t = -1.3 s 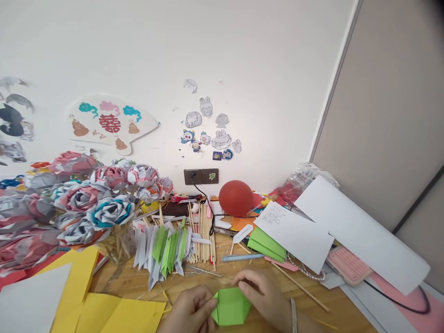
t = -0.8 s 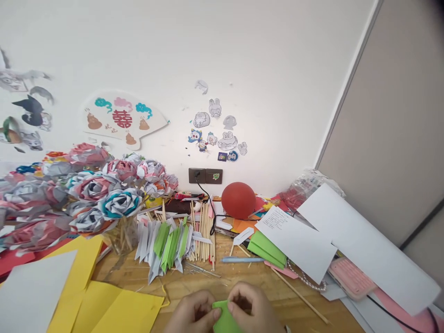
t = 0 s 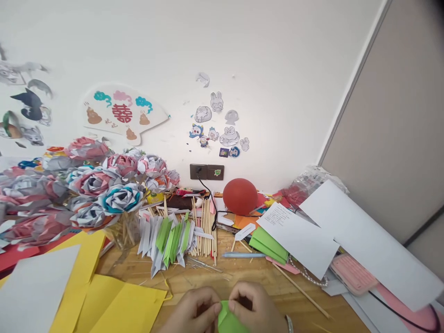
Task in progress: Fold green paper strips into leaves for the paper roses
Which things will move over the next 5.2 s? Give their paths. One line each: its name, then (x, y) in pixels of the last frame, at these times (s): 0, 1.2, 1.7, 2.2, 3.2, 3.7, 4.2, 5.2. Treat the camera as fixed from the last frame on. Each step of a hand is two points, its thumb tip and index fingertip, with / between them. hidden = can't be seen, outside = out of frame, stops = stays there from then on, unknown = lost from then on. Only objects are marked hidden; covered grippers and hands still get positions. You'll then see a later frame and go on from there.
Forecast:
green paper strip: (230, 320) (229, 325) (224, 319) (232, 317) (230, 287) (229, 283) (228, 284) (225, 300)
left hand: (228, 304)/(216, 318) (228, 303)/(218, 316) (227, 301)/(216, 317) (226, 294)/(218, 300) (219, 297)/(218, 299) (213, 287)/(216, 292) (211, 295)/(225, 292) (206, 292)/(216, 292)
right hand: (231, 306)/(233, 311) (225, 314)/(229, 317) (224, 316)/(224, 316) (227, 293)/(222, 292) (241, 301)/(240, 286) (241, 286)/(243, 287) (242, 287)/(243, 280) (237, 295)/(234, 295)

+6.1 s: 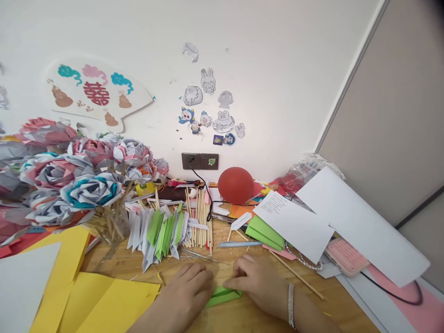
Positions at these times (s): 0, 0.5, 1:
left hand: (207, 289)/(216, 295) (200, 294)/(218, 294) (214, 290)/(215, 295)
right hand: (229, 284)/(232, 285) (242, 281)/(238, 288) (228, 295)/(229, 288)

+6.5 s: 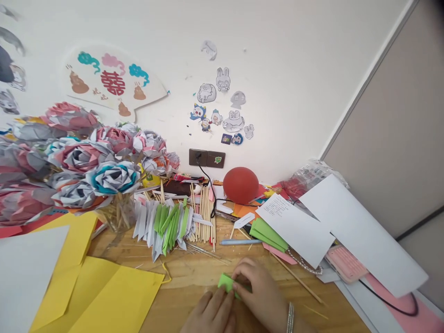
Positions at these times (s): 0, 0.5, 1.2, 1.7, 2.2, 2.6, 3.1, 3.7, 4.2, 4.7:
green paper strip: (228, 285) (231, 285) (237, 283) (237, 281) (237, 282) (240, 288) (243, 291) (234, 307) (228, 294) (227, 291)
left hand: (234, 318)/(236, 307) (237, 320)/(235, 311) (238, 322)/(236, 311) (235, 322)/(236, 311) (235, 322)/(235, 310) (236, 325)/(237, 310) (235, 327)/(237, 307) (225, 308)/(222, 317) (225, 332)/(231, 302) (222, 329)/(224, 303)
right hand: (237, 285)/(232, 285) (238, 282)/(233, 283) (236, 291)/(234, 281) (234, 289)/(233, 282) (234, 290)/(233, 281) (241, 303)/(243, 277) (270, 318)/(254, 284) (238, 316)/(231, 305) (237, 326)/(230, 304) (237, 330)/(234, 303)

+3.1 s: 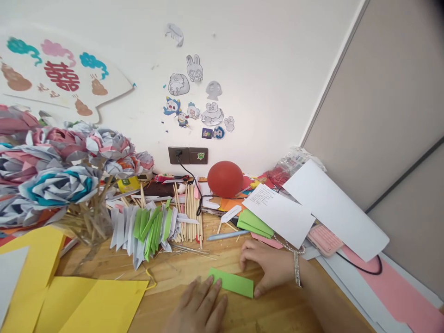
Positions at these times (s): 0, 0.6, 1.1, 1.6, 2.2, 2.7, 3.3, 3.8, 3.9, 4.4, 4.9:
green paper strip: (231, 283) (222, 300) (215, 288) (214, 286) (213, 283) (214, 283) (214, 279) (213, 278) (214, 278) (214, 277) (213, 273)
left hand: (223, 319)/(224, 299) (211, 303)/(209, 312) (213, 326)/(219, 295) (210, 323)/(211, 298) (212, 300)/(208, 295) (202, 311)/(208, 312) (206, 293)/(208, 299) (207, 293)/(208, 299) (207, 293)/(209, 297) (210, 292)/(209, 297) (209, 291)/(209, 287)
right hand: (257, 302)/(242, 273) (226, 307)/(219, 299) (224, 318)/(218, 297) (224, 322)/(222, 296) (216, 308)/(222, 294) (223, 311)/(223, 300) (221, 298)/(223, 294) (226, 288)/(225, 290) (225, 288)/(224, 289) (223, 290)/(223, 289) (217, 305)/(220, 283)

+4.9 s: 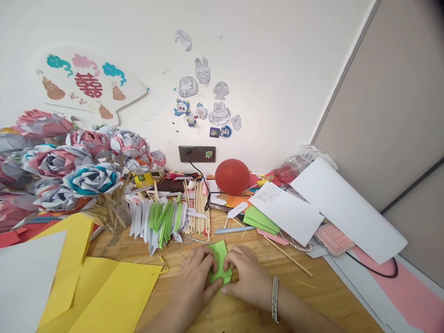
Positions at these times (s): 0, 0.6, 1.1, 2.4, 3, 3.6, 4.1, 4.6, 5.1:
green paper strip: (220, 264) (219, 265) (221, 274) (218, 264) stops
left hand: (216, 280)/(216, 275) (214, 277)/(210, 267) (202, 267)/(215, 269) (209, 281)/(215, 288) (213, 272)/(212, 277) (214, 276)/(214, 282) (214, 271)/(214, 277) stops
right hand: (223, 292)/(226, 273) (220, 302)/(223, 269) (237, 292)/(226, 268) (224, 281)/(225, 276) (222, 276)/(225, 272) stops

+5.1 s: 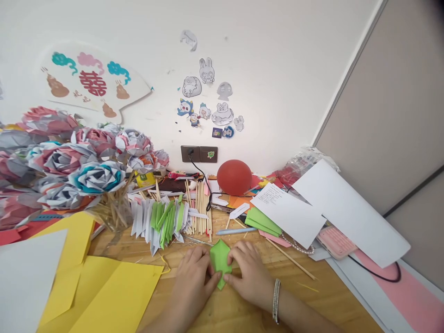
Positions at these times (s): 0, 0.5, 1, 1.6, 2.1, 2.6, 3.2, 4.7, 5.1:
left hand: (217, 273)/(213, 278) (218, 271)/(213, 277) (217, 272)/(213, 276) (216, 272)/(210, 269) (202, 260)/(207, 267) (209, 268)/(212, 269) (208, 266)/(204, 277) (210, 266)/(223, 262) (196, 266)/(207, 264)
right hand: (225, 278)/(229, 267) (225, 276)/(228, 272) (219, 285)/(227, 271) (222, 278)/(229, 268) (235, 280)/(235, 269) (230, 278)/(233, 268) (229, 273)/(234, 266) (231, 257)/(235, 257) (231, 258)/(235, 257)

